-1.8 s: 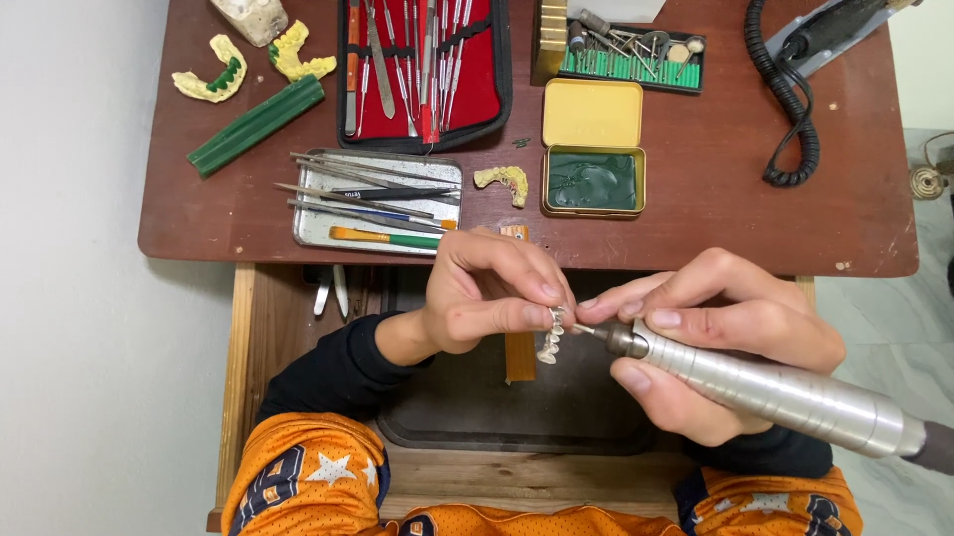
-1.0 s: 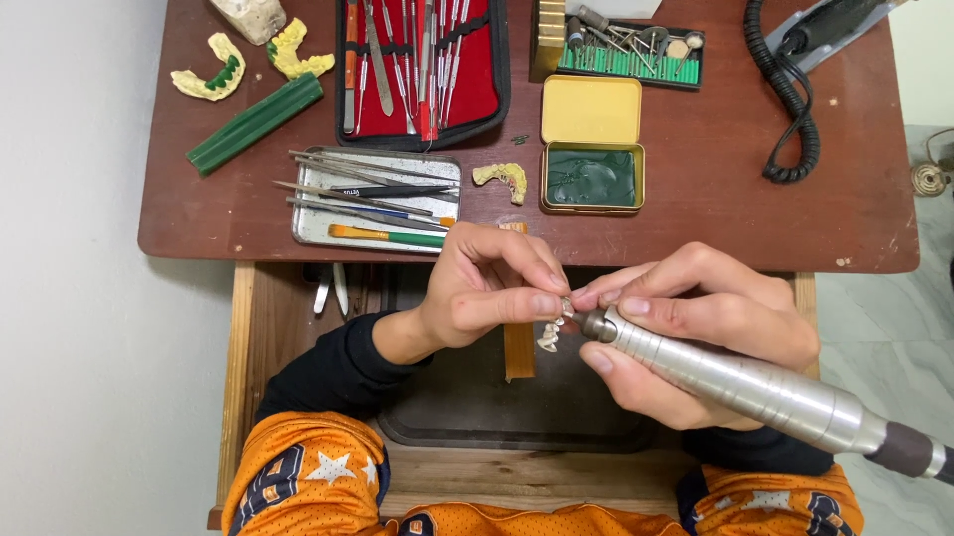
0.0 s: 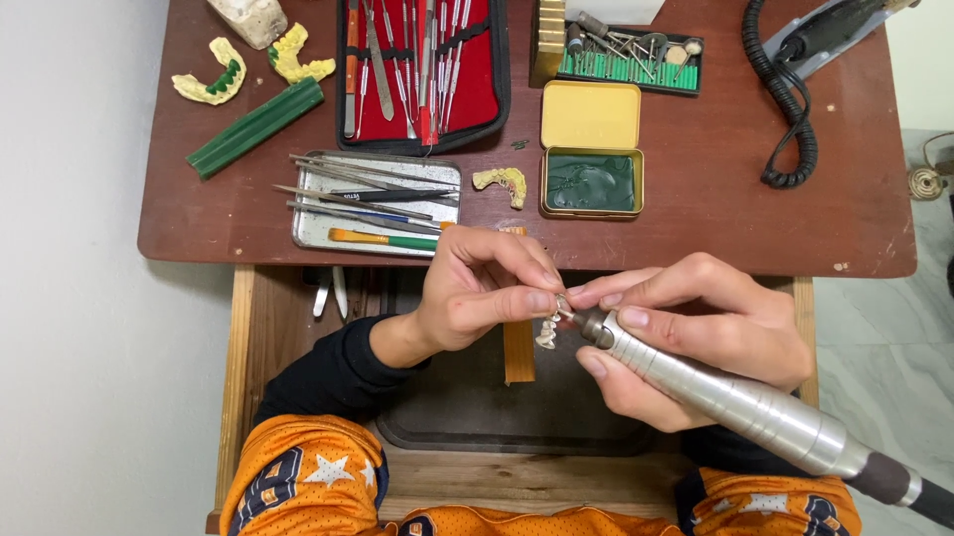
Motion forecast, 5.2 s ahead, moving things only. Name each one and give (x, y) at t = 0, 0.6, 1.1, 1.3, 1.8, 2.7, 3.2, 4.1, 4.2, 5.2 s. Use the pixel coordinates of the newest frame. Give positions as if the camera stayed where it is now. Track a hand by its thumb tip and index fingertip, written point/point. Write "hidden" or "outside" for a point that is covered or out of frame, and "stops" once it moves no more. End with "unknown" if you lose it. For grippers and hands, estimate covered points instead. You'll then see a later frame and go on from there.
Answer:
silver rotary tool handpiece: (733, 399) (726, 402) (726, 401) (723, 398) (723, 388) (750, 389) (762, 393) (745, 397) stops
left hand: (552, 305)/(548, 290) (551, 303)/(547, 288) (551, 300)/(547, 288) (551, 294)/(549, 283) (551, 286)/(553, 277) (547, 300)/(550, 286) (542, 319)/(548, 291) (549, 341)/(541, 318) stops
right hand: (580, 358)/(625, 321) (576, 356)/(617, 320) (575, 356)/(617, 321) (577, 352)/(617, 311) (578, 345)/(615, 310) (618, 359)/(665, 323) (628, 362)/(683, 328) (594, 363)/(644, 323) stops

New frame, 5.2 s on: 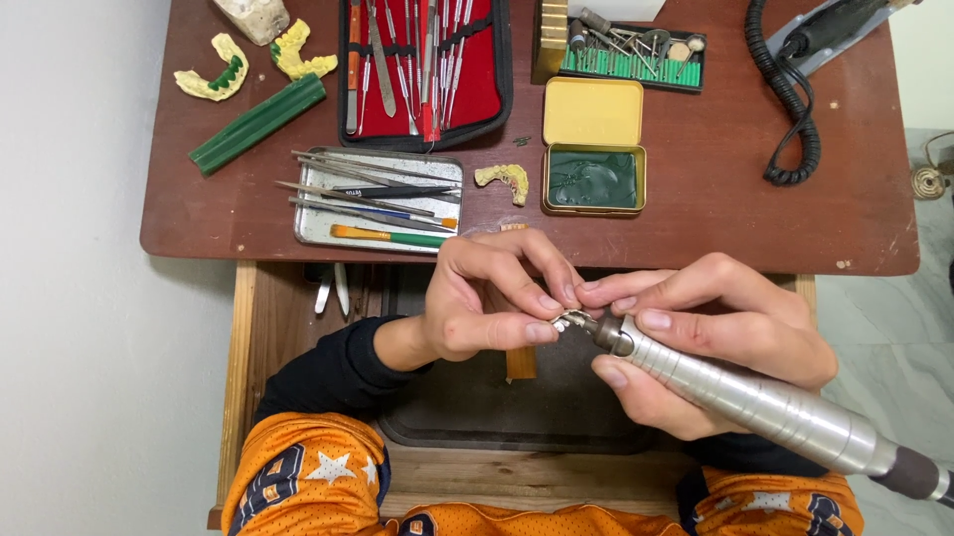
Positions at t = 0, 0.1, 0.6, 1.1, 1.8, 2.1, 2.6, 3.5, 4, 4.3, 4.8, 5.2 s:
silver rotary tool handpiece: (751, 399) (751, 399) (752, 398) (753, 398) (767, 404) (759, 403) (752, 388) (749, 342) (749, 341) (752, 347) (746, 352) (749, 369)
silver dental grill: (569, 317) (570, 317) (570, 318) (574, 319) (567, 299) (562, 301) (568, 303) (575, 289) (573, 290) (575, 293) (576, 282) (563, 306)
left hand: (553, 336)/(548, 315) (553, 336)/(548, 317) (554, 338)/(549, 317) (562, 334)/(562, 310) (552, 325)/(541, 304) (551, 337)/(538, 311) (554, 334)/(551, 305) (557, 305)/(559, 290) (554, 304)/(560, 286) (553, 306)/(556, 287) (557, 307)/(556, 284) (559, 332)/(544, 310)
right hand: (599, 364)/(653, 321) (600, 366)/(654, 323) (597, 362)/(651, 321) (599, 361)/(652, 322) (624, 361)/(674, 327) (613, 370)/(663, 331) (600, 359)/(649, 315) (598, 325)/(649, 290) (600, 328)/(650, 291) (602, 335)/(657, 296) (595, 340)/(646, 297) (600, 363)/(641, 322)

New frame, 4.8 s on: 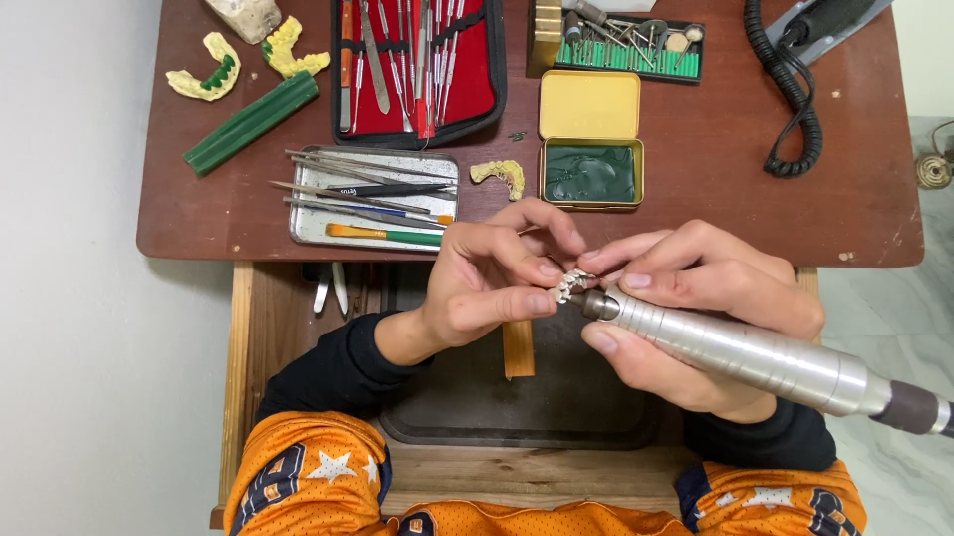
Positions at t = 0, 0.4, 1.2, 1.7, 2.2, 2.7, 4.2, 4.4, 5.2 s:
silver rotary tool handpiece: (742, 351) (746, 368) (748, 410) (750, 413) (751, 415) (751, 415) (746, 425) (747, 417) (742, 431)
silver dental grill: (571, 281) (558, 306) (554, 337) (551, 345) (558, 346) (553, 352) stops
left hand: (553, 307)/(550, 284) (554, 333)/(537, 310) (533, 355)/(522, 358) (519, 369)/(515, 371) (524, 378)/(518, 380) (522, 381)/(511, 383) (537, 381)/(509, 385) stops
right hand: (590, 340)/(640, 296) (595, 363)/(636, 321) (586, 393)/(625, 354) (593, 390)/(639, 347) (592, 389)/(633, 356) (599, 400)/(641, 356) (587, 407)/(629, 363) (593, 402)/(633, 361) (583, 399)/(617, 365)

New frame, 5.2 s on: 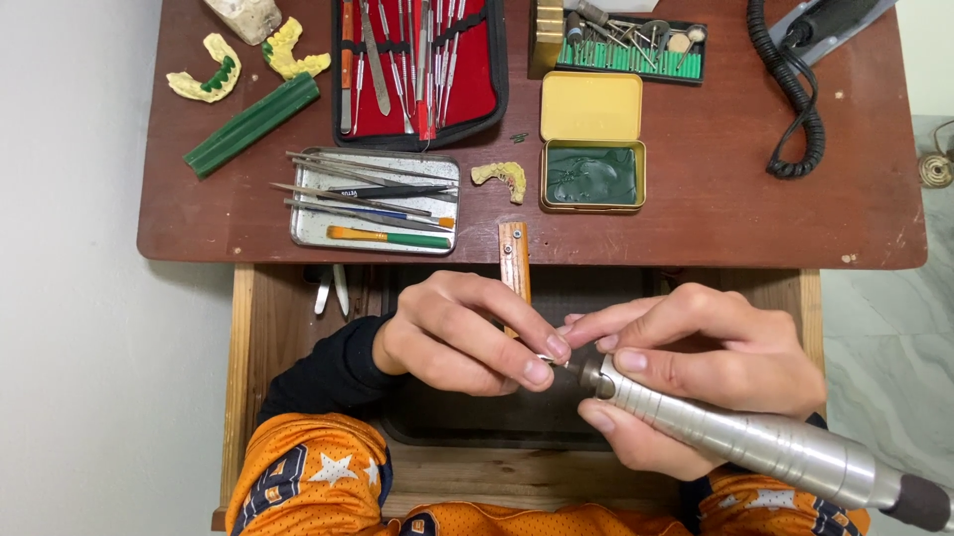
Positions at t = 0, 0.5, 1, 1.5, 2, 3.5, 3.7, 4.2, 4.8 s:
right hand: (586, 401)/(620, 368) (590, 398)/(631, 364) (591, 403)/(629, 366) (591, 409)/(628, 368) (593, 403)/(623, 368) (595, 405)/(635, 366) (598, 408)/(632, 370) (600, 406)/(635, 368) (618, 411)/(662, 380)

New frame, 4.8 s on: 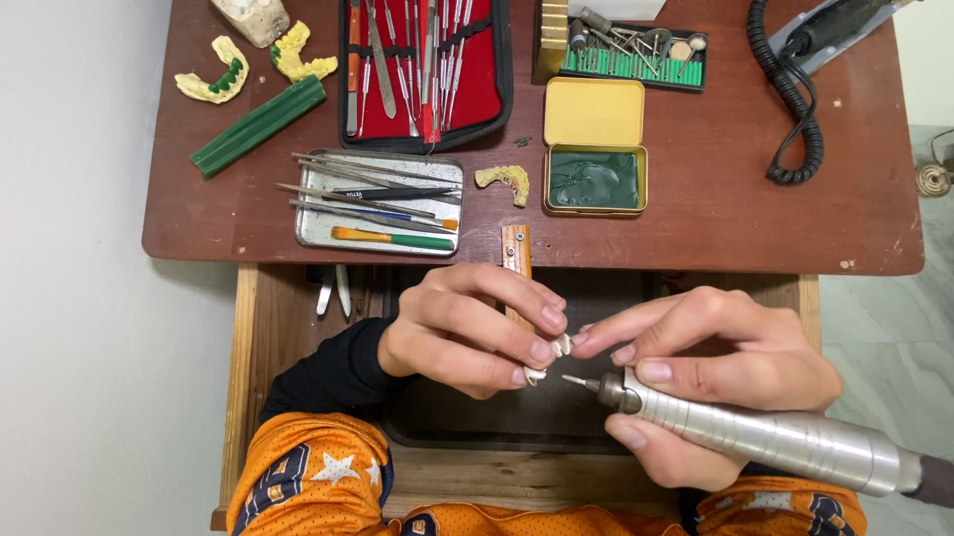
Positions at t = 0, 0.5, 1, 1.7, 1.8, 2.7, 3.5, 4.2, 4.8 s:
silver rotary tool handpiece: (766, 433) (769, 423) (775, 417) (765, 411) (762, 410) (761, 411) (768, 393) (774, 397) (768, 387)
silver dental grill: (549, 357) (565, 358) (556, 347) (570, 345) (571, 345) (573, 342) stops
left hand: (530, 373)/(528, 378) (564, 356)/(559, 358) (565, 349)/(537, 353) (566, 358)/(555, 360) (567, 359)/(557, 360) (565, 361)/(556, 362) (577, 355)/(562, 359) stops
right hand: (620, 411)/(665, 381) (633, 410)/(669, 370) (636, 392)/(686, 361) (619, 381)/(665, 345) (610, 379)/(655, 344) (607, 380)/(646, 349) (610, 375)/(647, 339) stops

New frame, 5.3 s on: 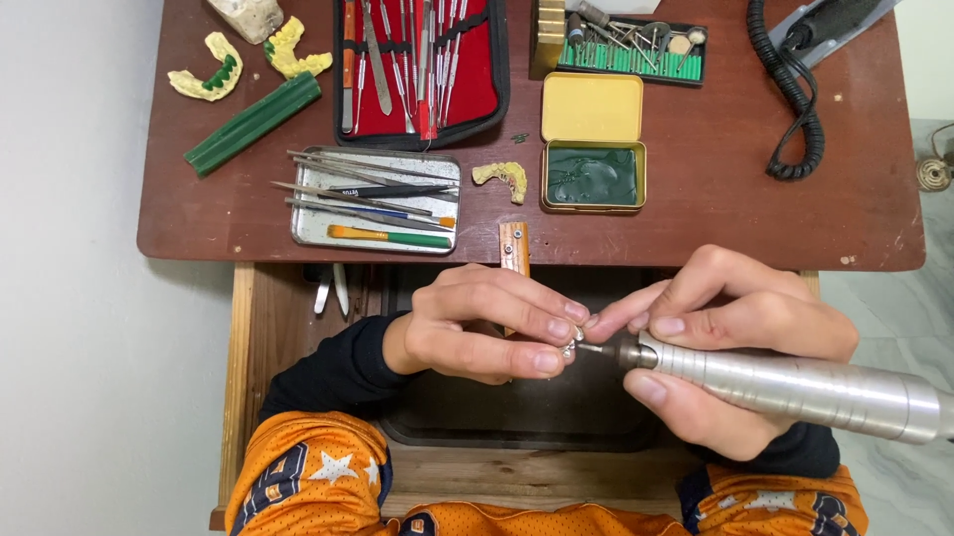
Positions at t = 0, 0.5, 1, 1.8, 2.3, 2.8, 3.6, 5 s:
silver rotary tool handpiece: (784, 384) (784, 398) (775, 400) (775, 373) (780, 353) (779, 341) (777, 348) (769, 387)
right hand: (634, 372)/(673, 333) (632, 379)/(677, 342) (614, 378)/(643, 343) (613, 366)/(657, 340) (614, 353)/(666, 335) (619, 352)/(653, 324) (618, 353)/(660, 331) (611, 369)/(641, 333)

